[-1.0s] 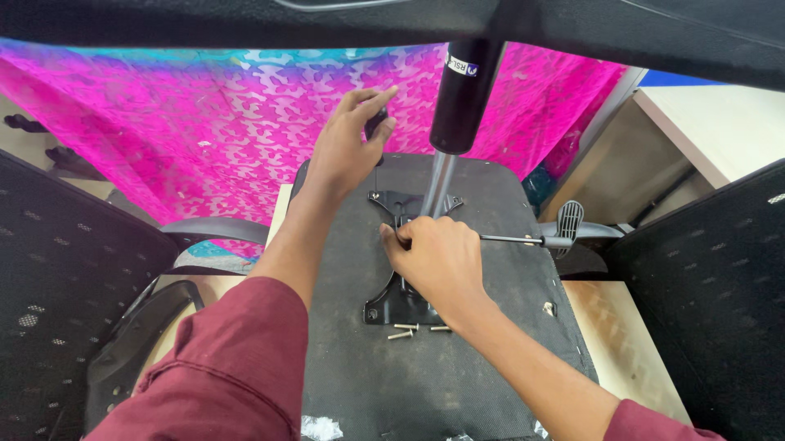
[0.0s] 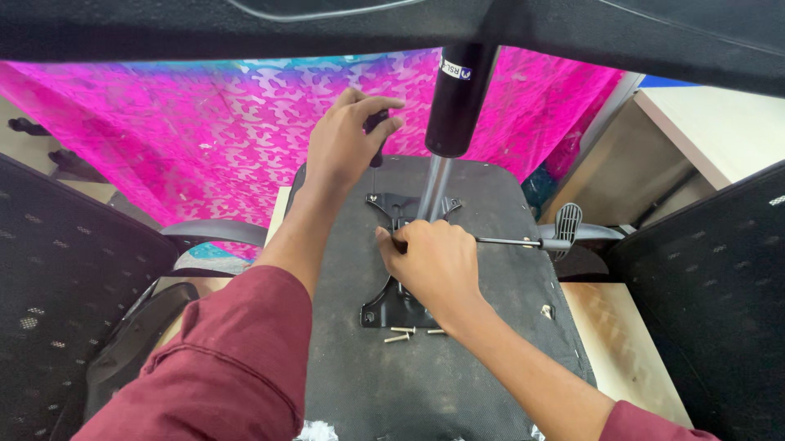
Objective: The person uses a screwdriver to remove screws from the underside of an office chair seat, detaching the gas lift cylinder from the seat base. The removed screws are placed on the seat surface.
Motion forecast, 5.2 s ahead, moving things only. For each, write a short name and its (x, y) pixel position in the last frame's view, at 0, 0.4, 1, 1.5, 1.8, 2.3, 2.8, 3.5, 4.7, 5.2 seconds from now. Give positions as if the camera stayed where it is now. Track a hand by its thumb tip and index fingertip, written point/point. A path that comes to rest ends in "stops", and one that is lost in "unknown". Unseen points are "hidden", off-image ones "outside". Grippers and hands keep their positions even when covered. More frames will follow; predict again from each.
left hand: (390, 131)/(390, 111) (398, 123)/(394, 98) (393, 131)/(393, 112) (394, 110)/(395, 92) (391, 114)/(386, 93) (394, 97)/(403, 73) (393, 115)/(391, 101) (389, 112)/(389, 100) (393, 117)/(388, 107) (388, 96)/(381, 77)

